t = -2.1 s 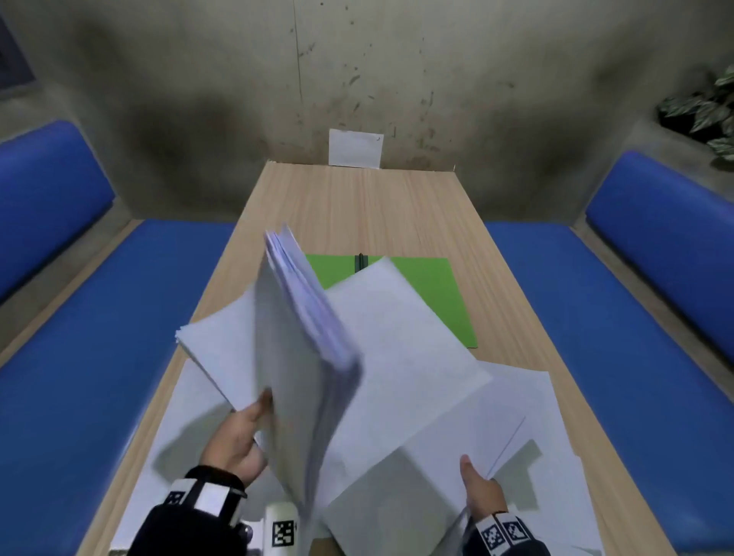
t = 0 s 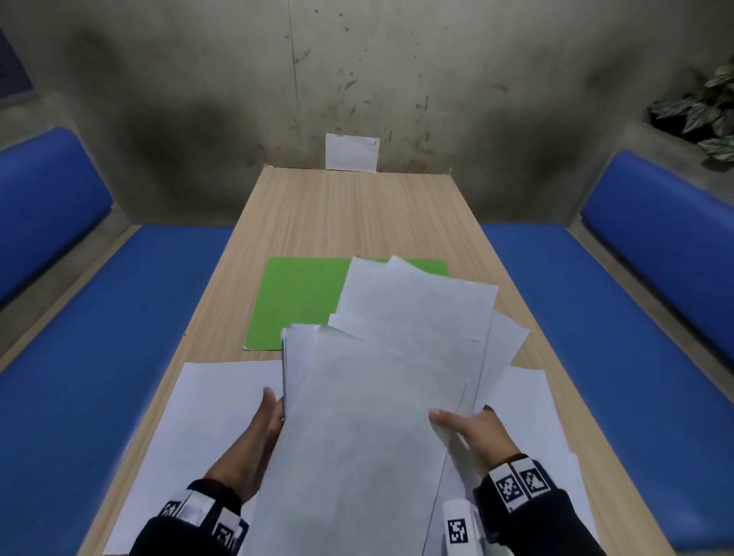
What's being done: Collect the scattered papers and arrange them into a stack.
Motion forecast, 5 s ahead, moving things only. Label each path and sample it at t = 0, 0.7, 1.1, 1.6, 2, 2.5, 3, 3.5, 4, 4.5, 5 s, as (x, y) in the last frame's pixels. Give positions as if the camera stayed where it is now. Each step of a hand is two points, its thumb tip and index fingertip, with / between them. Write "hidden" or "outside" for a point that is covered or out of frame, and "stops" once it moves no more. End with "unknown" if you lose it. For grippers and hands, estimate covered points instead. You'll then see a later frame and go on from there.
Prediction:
thick stack of white papers: (365, 430) (375, 411) (374, 410) (364, 412) (249, 408) (244, 452) (248, 457) (259, 427) (240, 322) (310, 462) (309, 468)
bunch of loose white sheets: hidden hidden hidden hidden (423, 447) (439, 452) (420, 443) (426, 439) (465, 430) (482, 411) (550, 354)
loose white sheet: (201, 430) (201, 430) (201, 430) (201, 430) (185, 418) (174, 410) hidden hidden hidden hidden hidden
left hand: (277, 382)/(318, 390) (329, 404)/(313, 353) (341, 434)/(336, 411) (311, 425)/(317, 427) (201, 416)/(194, 416) (194, 455)/(176, 457) (203, 464)/(193, 466) (206, 419)/(205, 418) (178, 349)/(168, 370) (264, 463)/(266, 446) (252, 460)/(259, 444)
right hand: (422, 411)/(438, 415) (433, 394)/(433, 352) (411, 419)/(409, 392) (410, 444)/(413, 427) (459, 471)/(479, 447) (492, 462)/(494, 468) (450, 448)/(462, 450) (456, 459)/(470, 456) (502, 468)/(522, 470) (512, 438)/(522, 442) (583, 376)/(581, 395)

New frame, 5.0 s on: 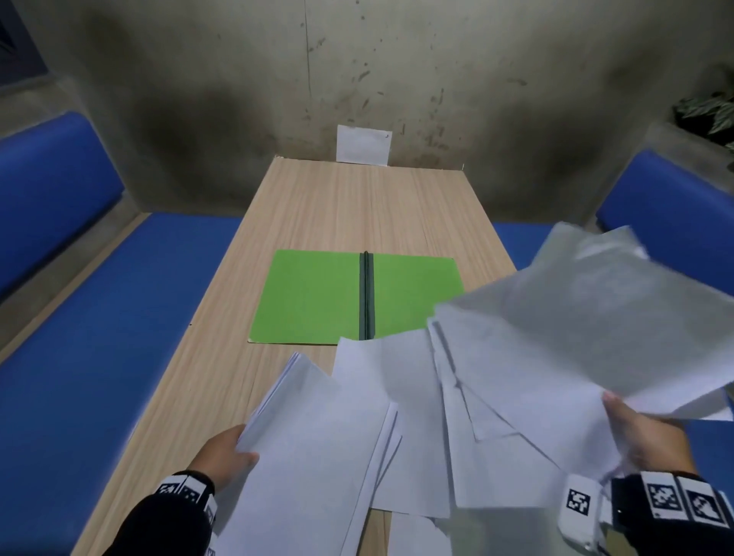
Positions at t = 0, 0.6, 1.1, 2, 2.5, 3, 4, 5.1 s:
thick stack of white papers: (310, 464) (297, 412) (343, 460) (357, 456) (355, 457) (346, 461) (348, 453) (342, 401)
bunch of loose white sheets: (562, 361) (489, 375) (395, 437) hidden hidden hidden hidden hidden
few loose white sheets: (525, 436) (525, 436) (525, 436) (525, 436) (525, 436) (468, 343) (500, 436) (500, 436)
left hand: (253, 454)/(260, 438) (275, 419)/(271, 396) (282, 408)/(285, 416) (292, 431)/(282, 432) (299, 480)/(293, 456) (298, 480)/(295, 458) (311, 472)/(299, 448) (257, 366)/(290, 356)
right hand: (596, 385)/(593, 404) (489, 408)/(475, 411) (428, 468)/(430, 470) (419, 456)/(426, 448) (441, 422)/(451, 424) (541, 363)/(533, 362) (401, 450)/(426, 439) (434, 351)/(400, 363)

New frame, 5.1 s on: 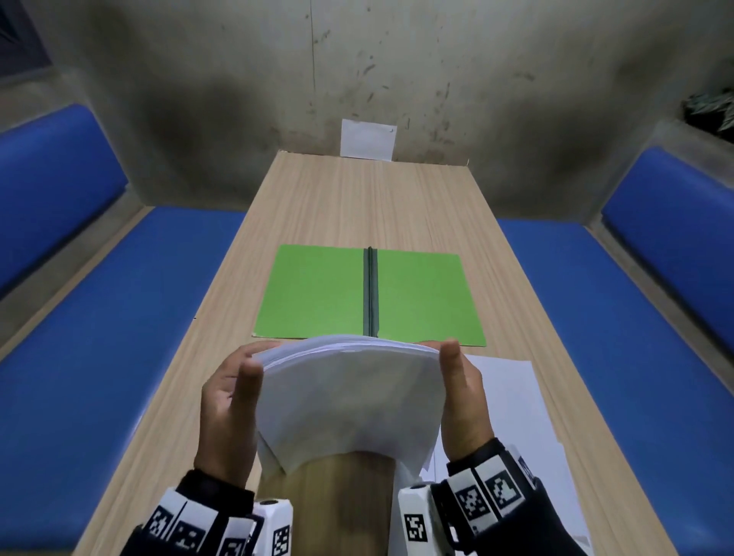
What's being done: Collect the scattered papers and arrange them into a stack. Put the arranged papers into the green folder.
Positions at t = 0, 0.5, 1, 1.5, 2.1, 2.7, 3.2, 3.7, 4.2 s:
thick stack of white papers: (350, 395) (349, 405) (310, 410) (321, 464) (315, 460) (319, 461) (318, 466) (364, 453) (379, 379)
few loose white sheets: (516, 424) (516, 424) (483, 438) (479, 441) (445, 475) (436, 501) (421, 401) hidden hidden
left hand: (266, 359)/(297, 350) (314, 433)/(294, 377) (269, 409)/(267, 417) (276, 462)/(272, 465) (275, 460)/(270, 462) (284, 457)/(278, 458) (303, 442)/(293, 440) (314, 456)/(312, 434) (338, 412)/(325, 369)
right hand: (442, 346)/(407, 359) (388, 387)/(397, 372) (507, 432)/(551, 428) (535, 427)/(529, 442) (475, 418)/(484, 425) (473, 458)/(477, 460) (463, 371)/(462, 359) (403, 432)/(426, 423) (419, 392)/(431, 362)

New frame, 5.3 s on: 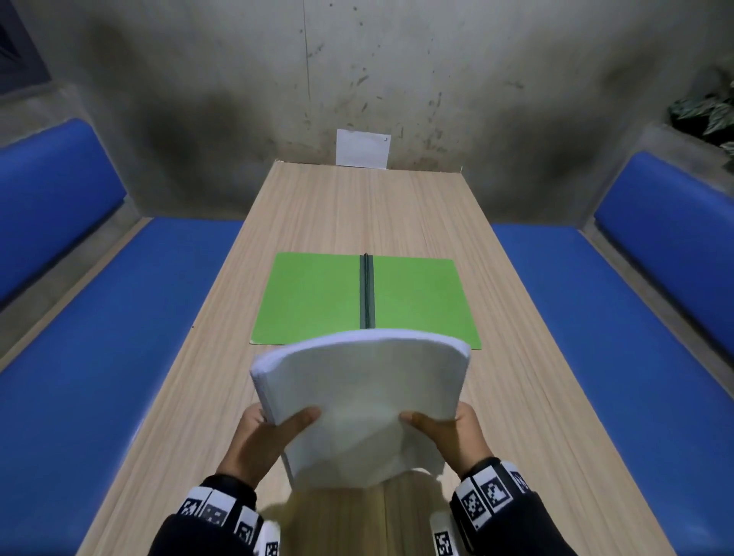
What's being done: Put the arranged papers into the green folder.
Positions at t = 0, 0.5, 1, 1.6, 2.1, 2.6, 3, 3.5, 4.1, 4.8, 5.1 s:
thick stack of white papers: (361, 404) (358, 421) (365, 418) (381, 397) (373, 391) (377, 386) (376, 381) (376, 393) (376, 386) stops
left hand: (322, 417)/(313, 402) (337, 395)/(333, 401) (291, 390)/(294, 391) (316, 400)/(303, 367) (296, 352)/(294, 353) (320, 385)/(291, 356) (305, 379)/(282, 352) (292, 359)/(297, 368) (322, 379)/(305, 355) (314, 380)/(300, 372) (340, 387)/(313, 338)
right hand: (403, 415)/(410, 406) (396, 398)/(398, 409) (428, 415)/(431, 393) (449, 393)/(448, 375) (446, 368)/(451, 372) (431, 392)/(439, 387) (432, 391)/(448, 364) (458, 356)/(453, 370) (425, 383)/(449, 365) (444, 395)/(447, 379) (472, 366)/(443, 349)

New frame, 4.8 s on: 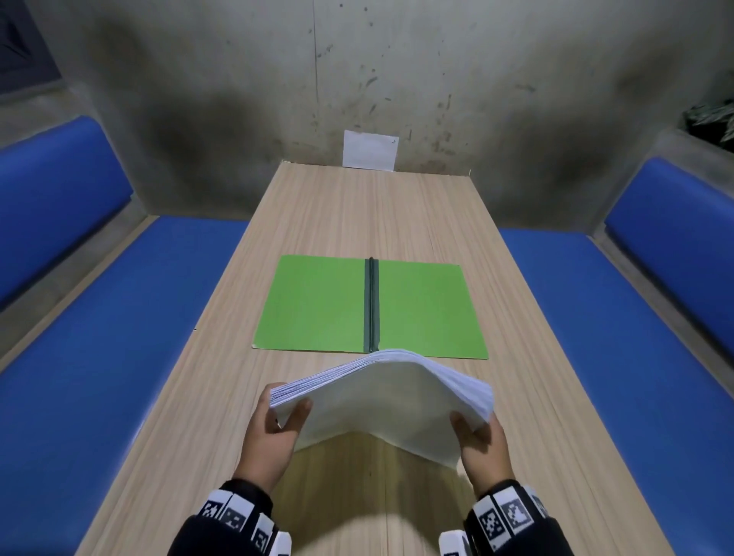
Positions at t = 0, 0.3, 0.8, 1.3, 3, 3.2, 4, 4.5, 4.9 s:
green folder: (372, 306) (372, 306) (372, 306) (372, 306) (360, 323) (341, 363) (331, 446) (343, 444) (337, 442)
thick stack of white papers: (384, 401) (387, 402) (389, 412) (381, 419) hidden (446, 371) (416, 434) stops
left hand: (316, 391)/(302, 382) (343, 401)/(317, 349) (324, 379)/(329, 370) (342, 437)/(335, 412) (355, 367)/(331, 338) (346, 420)/(320, 380) (313, 490)/(287, 447) (208, 464)/(175, 470) (291, 403)/(315, 405)
right hand: (451, 410)/(453, 393) (481, 383)/(451, 364) (450, 379)/(469, 366) (420, 427)/(425, 408) unknown

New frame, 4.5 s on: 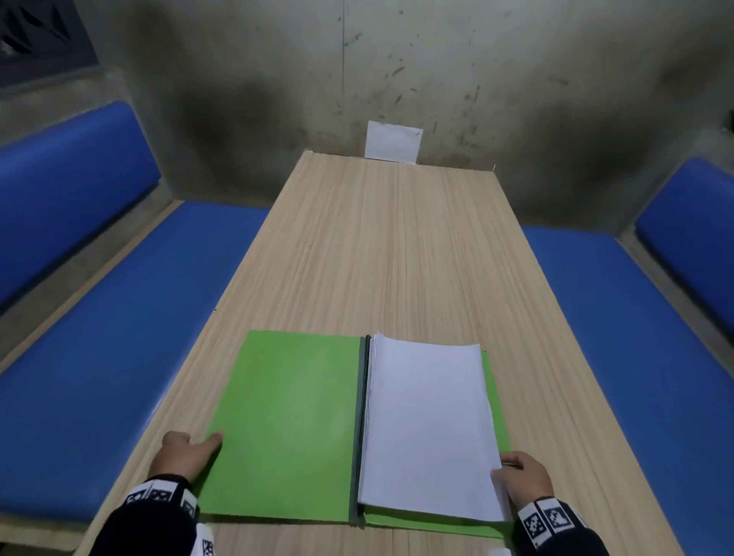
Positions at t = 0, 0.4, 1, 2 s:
green folder: (353, 429) (349, 420) (442, 429) (382, 423)
left hand: (223, 438)/(192, 441) (306, 381)/(329, 387) (391, 494)/(404, 448) (331, 464)/(302, 421)
right hand: (498, 480)/(493, 464) (495, 480)/(492, 463) (505, 485)/(501, 471) (449, 476)/(447, 455)

